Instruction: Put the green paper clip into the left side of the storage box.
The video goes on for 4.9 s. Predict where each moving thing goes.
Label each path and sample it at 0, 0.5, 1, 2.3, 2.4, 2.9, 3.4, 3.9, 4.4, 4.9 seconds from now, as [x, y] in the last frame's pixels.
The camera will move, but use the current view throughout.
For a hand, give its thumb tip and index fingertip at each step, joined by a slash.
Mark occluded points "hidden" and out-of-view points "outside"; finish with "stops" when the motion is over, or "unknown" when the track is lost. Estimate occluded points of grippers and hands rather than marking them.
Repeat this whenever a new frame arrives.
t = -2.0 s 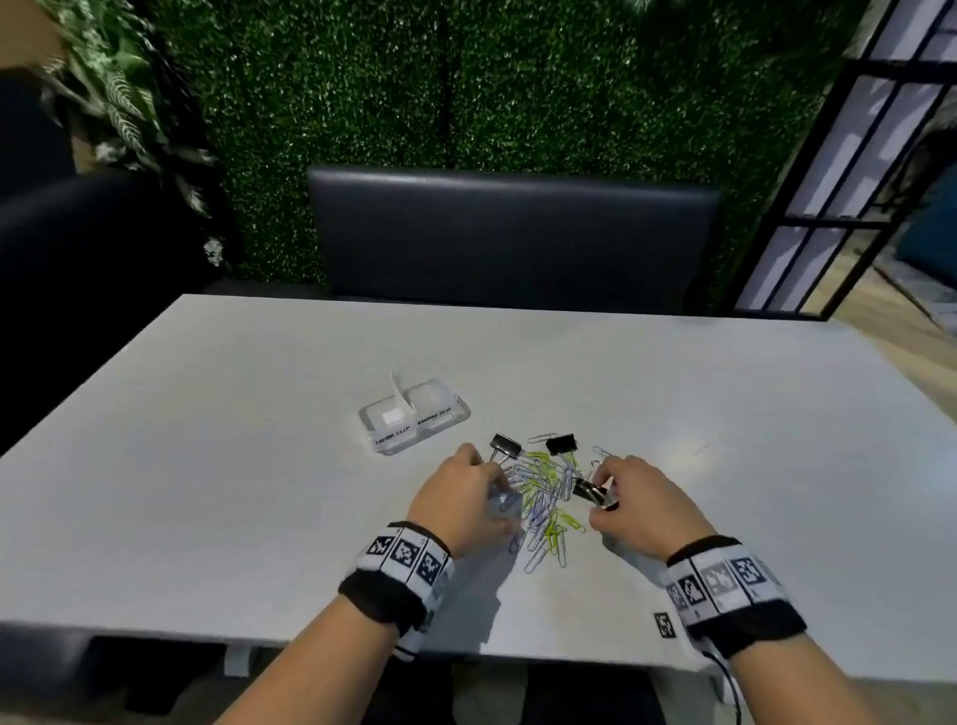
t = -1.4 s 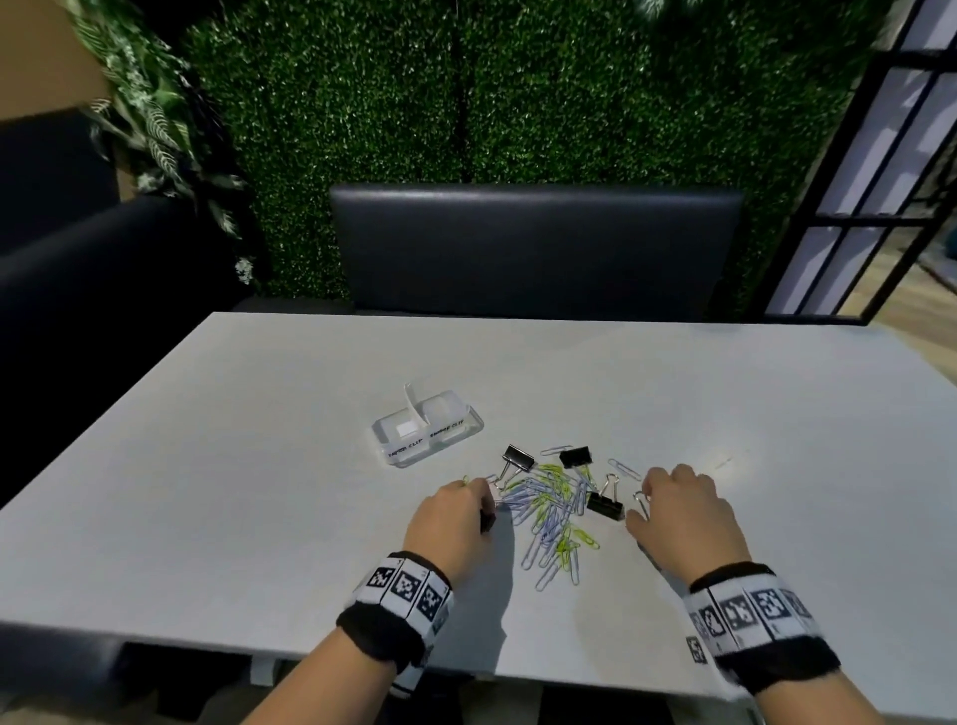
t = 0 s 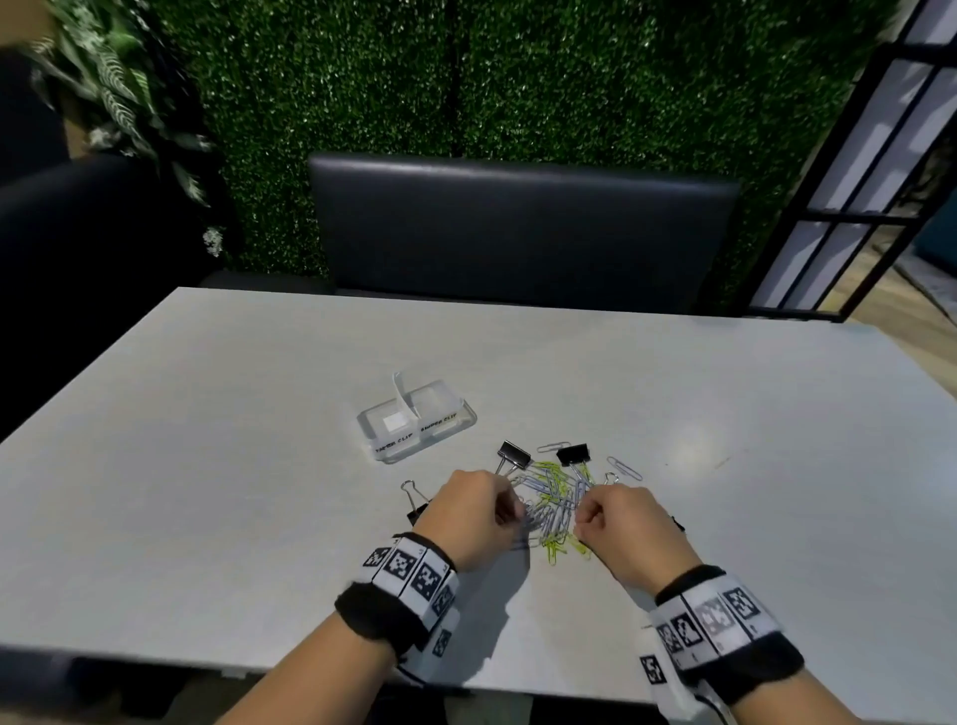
black binder clip: [513, 454] [513, 454] [513, 454] [513, 454] [513, 454] [513, 454] [513, 454] [524, 455] [506, 420] [496, 427]
black binder clip: [573, 454] [573, 454] [573, 454] [573, 454] [573, 454] [571, 454] [569, 453] [567, 452] [605, 452] [643, 451]
bunch of silver paper clips: [526, 516] [399, 389] hidden [394, 423] [394, 423] hidden hidden hidden hidden hidden
bunch of silver paper clips: hidden hidden hidden hidden [533, 514] [376, 413] hidden hidden hidden hidden
left hand: [515, 523]/[518, 521] [388, 410]/[393, 409] [419, 413]/[418, 414] [519, 513]/[529, 514] [518, 509]/[525, 508] [383, 387]/[382, 387] [426, 413]/[426, 417] [539, 464]/[525, 440] [513, 425]/[506, 412] [540, 483]/[530, 461]
right hand: [585, 526]/[585, 536] [452, 409]/[457, 411] [464, 398]/[464, 404] [560, 498]/[560, 501] [559, 483]/[560, 485] [441, 415]/[442, 414] [474, 397]/[470, 404] [549, 452]/[562, 440] [629, 435]/[641, 432] [578, 462]/[541, 442]

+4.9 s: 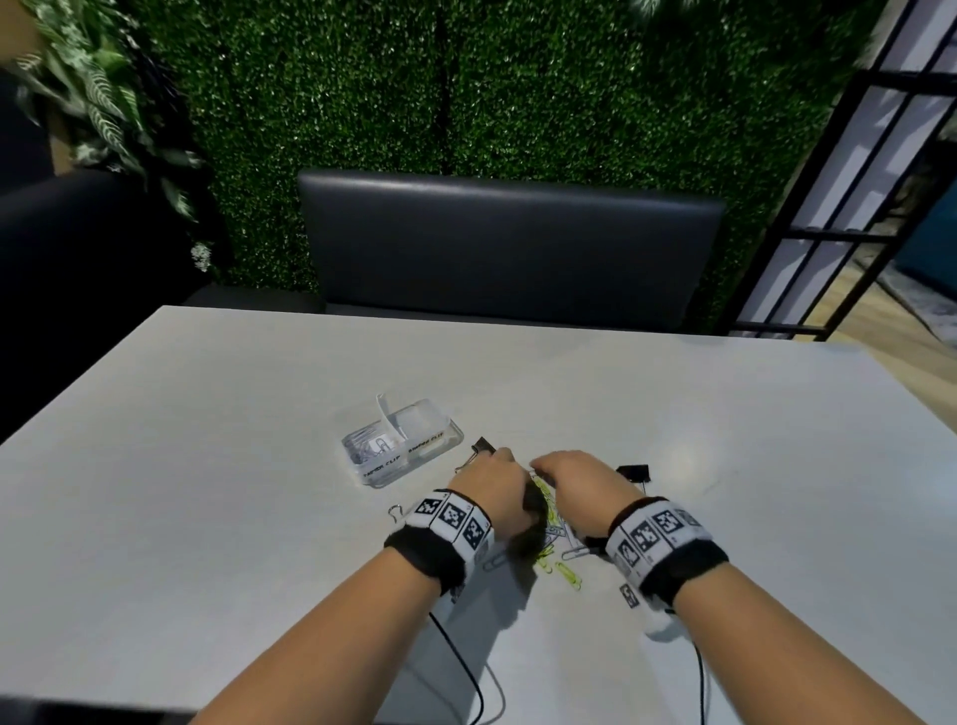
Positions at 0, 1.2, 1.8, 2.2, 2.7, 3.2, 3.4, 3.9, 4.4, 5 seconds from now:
bunch of green and silver paper clips: hidden hidden [491, 479] [367, 405] hidden hidden hidden hidden hidden hidden
bunch of green and silver paper clips: hidden hidden hidden hidden hidden hidden hidden [534, 526] [500, 458] [371, 438]
left hand: [530, 510]/[520, 486] [517, 529]/[519, 519] [482, 478]/[482, 479] [364, 404]/[364, 407] [392, 427]/[399, 424] [511, 525]/[502, 519] [529, 565]/[513, 519] [492, 520]/[501, 514] [467, 465]/[457, 458] [341, 407]/[350, 405]
right hand: [568, 487]/[530, 467] [542, 534]/[549, 524] [514, 459]/[512, 459] [412, 408]/[410, 410] [436, 420]/[431, 422] [576, 508]/[540, 492] [545, 518]/[539, 496] [540, 522]/[542, 523] [507, 467]/[509, 467] [364, 430]/[378, 435]

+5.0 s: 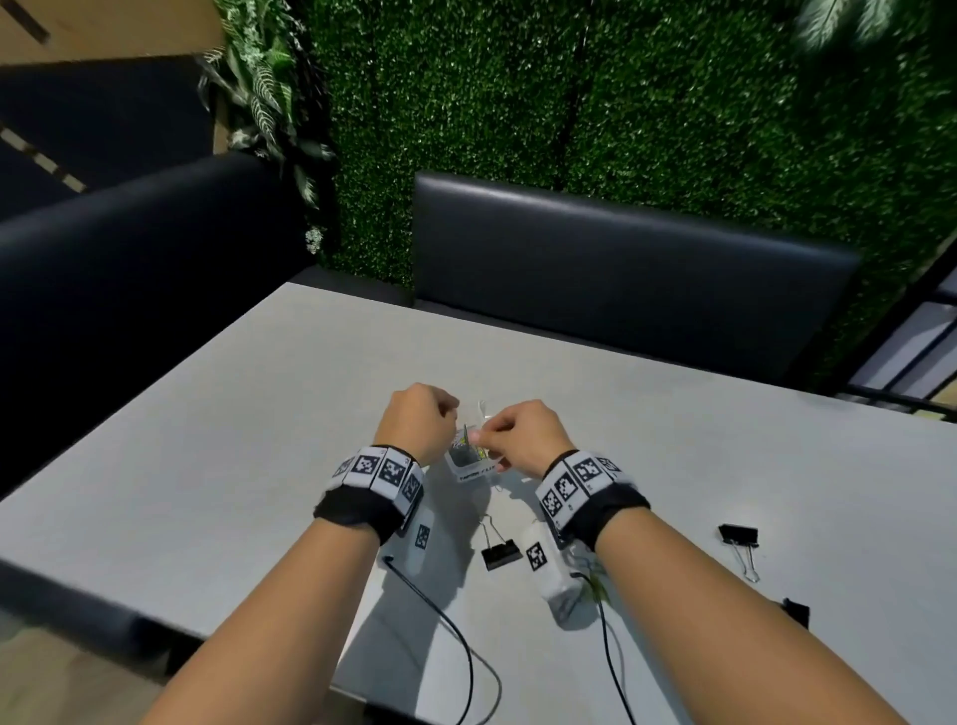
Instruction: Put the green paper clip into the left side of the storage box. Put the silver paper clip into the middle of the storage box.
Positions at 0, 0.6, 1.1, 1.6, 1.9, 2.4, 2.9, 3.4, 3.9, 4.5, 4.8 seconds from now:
black binder clip: hidden hidden [719, 626] [725, 609] [731, 606] [741, 600] stops
bunch of green and silver paper clips: hidden hidden hidden hidden hidden hidden [621, 562] [573, 484] [472, 424] hidden hidden
left hand: [452, 408]/[458, 407] [546, 527]/[538, 520] [574, 613]/[565, 534] [565, 607]/[548, 546] [578, 603]/[566, 530] [605, 613]/[595, 551] [578, 555]/[591, 554] [549, 473]/[550, 473] [461, 410]/[459, 410] [585, 544]/[595, 538] [579, 588]/[587, 542]
right hand: [472, 435]/[483, 442] [696, 555]/[648, 532] [710, 645]/[712, 589] [718, 618]/[713, 590] [704, 583]/[673, 558] [617, 599]/[633, 555] [633, 561]/[632, 565] [590, 471]/[590, 475] [471, 422]/[473, 429] [664, 550]/[619, 526] [648, 605]/[636, 555]

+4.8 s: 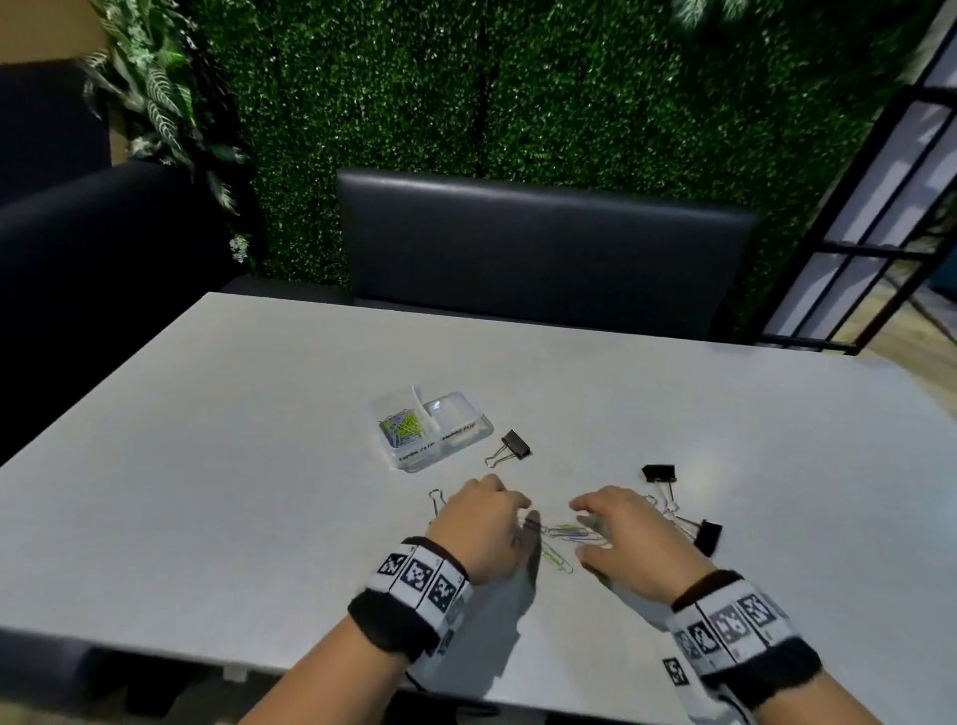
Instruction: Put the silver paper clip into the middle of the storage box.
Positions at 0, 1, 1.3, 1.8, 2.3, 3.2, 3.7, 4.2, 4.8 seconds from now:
bunch of green and silver paper clips: hidden [562, 535] [563, 532] [557, 462] [428, 398] hidden hidden hidden hidden
left hand: [517, 541]/[524, 500] [530, 537]/[536, 522] [526, 537]/[528, 530] [512, 498]/[514, 503] [408, 400]/[404, 405] [526, 532]/[537, 530] [504, 547]/[510, 523] [533, 556]/[527, 536] [530, 539]/[534, 532]
right hand: [578, 545]/[566, 503] [568, 543]/[570, 523] [577, 537]/[580, 538] [563, 483]/[565, 483] [434, 418]/[438, 420] [589, 533]/[544, 521] [602, 549]/[565, 515] [559, 571]/[569, 521] [579, 533]/[576, 543]

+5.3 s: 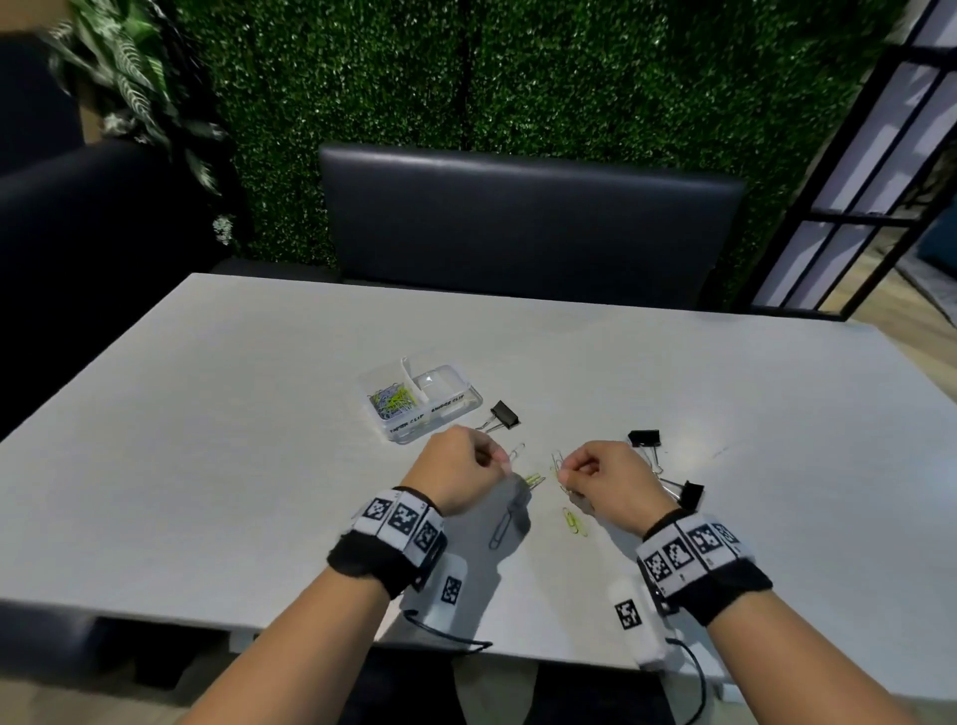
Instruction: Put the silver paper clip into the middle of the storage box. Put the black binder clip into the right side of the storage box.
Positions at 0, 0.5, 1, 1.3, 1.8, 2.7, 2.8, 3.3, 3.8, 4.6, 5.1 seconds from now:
black binder clip: [432, 485] [432, 485] [432, 485] [432, 485] [432, 485] [432, 485] [432, 485] [432, 485] [432, 485] [444, 437] [451, 411]
black binder clip: [504, 416] [504, 416] [504, 416] [504, 416] [504, 416] [504, 416] [504, 416] hidden hidden [475, 428] [500, 439]
bunch of green paper clips: [571, 520] [571, 520] [571, 520] hidden hidden hidden hidden [496, 421] [413, 382] hidden hidden
left hand: [499, 466]/[505, 476] [390, 381]/[384, 377] [488, 470]/[475, 478] [525, 524]/[475, 520] [507, 522]/[505, 522] [517, 497]/[506, 494] [511, 500]/[503, 490] [427, 387]/[441, 389] [373, 321]/[385, 347] [455, 501]/[448, 467] [464, 424]/[454, 409]
right hand: [563, 475]/[565, 478] [410, 388]/[412, 388] [556, 422]/[551, 424] [560, 527]/[595, 524] [565, 515]/[571, 515] [539, 482]/[539, 487] [540, 479]/[541, 487] [491, 410]/[480, 414] [408, 358]/[409, 364] [466, 422]/[485, 407] [514, 441]/[512, 436]

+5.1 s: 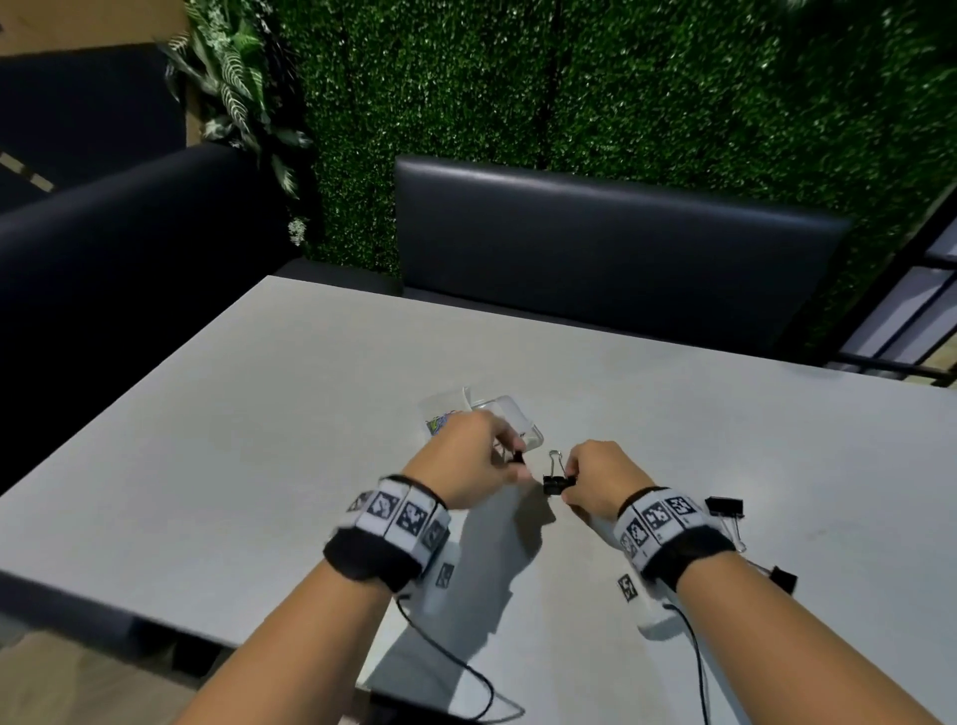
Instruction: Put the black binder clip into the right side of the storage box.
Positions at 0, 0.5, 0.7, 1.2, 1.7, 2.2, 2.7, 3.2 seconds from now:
black binder clip: [516, 457] [493, 414] hidden hidden hidden hidden hidden hidden
black binder clip: [558, 483] [510, 407] [503, 408] [486, 410] [486, 410] [486, 410] hidden hidden
black binder clip: [725, 508] [725, 508] [725, 508] [725, 508] [725, 508] [719, 494] [525, 390] hidden
black binder clip: hidden hidden hidden [733, 581] [681, 571] [568, 434] [493, 411] hidden
black binder clip: [782, 580] [782, 580] [782, 580] [782, 580] [781, 549] hidden hidden hidden
left hand: [528, 473]/[518, 454] [475, 366]/[478, 370] [512, 394]/[517, 392] [757, 650]/[740, 574] [682, 592]/[685, 571] [591, 449]/[583, 433] [487, 378]/[499, 371] [440, 396]/[448, 395]
right hand: [576, 491]/[574, 485] [513, 413]/[522, 395] [527, 411]/[530, 403] [775, 575]/[766, 547] [769, 565]/[776, 554] [694, 487]/[730, 495] [494, 390]/[526, 390] [526, 389]/[535, 384]

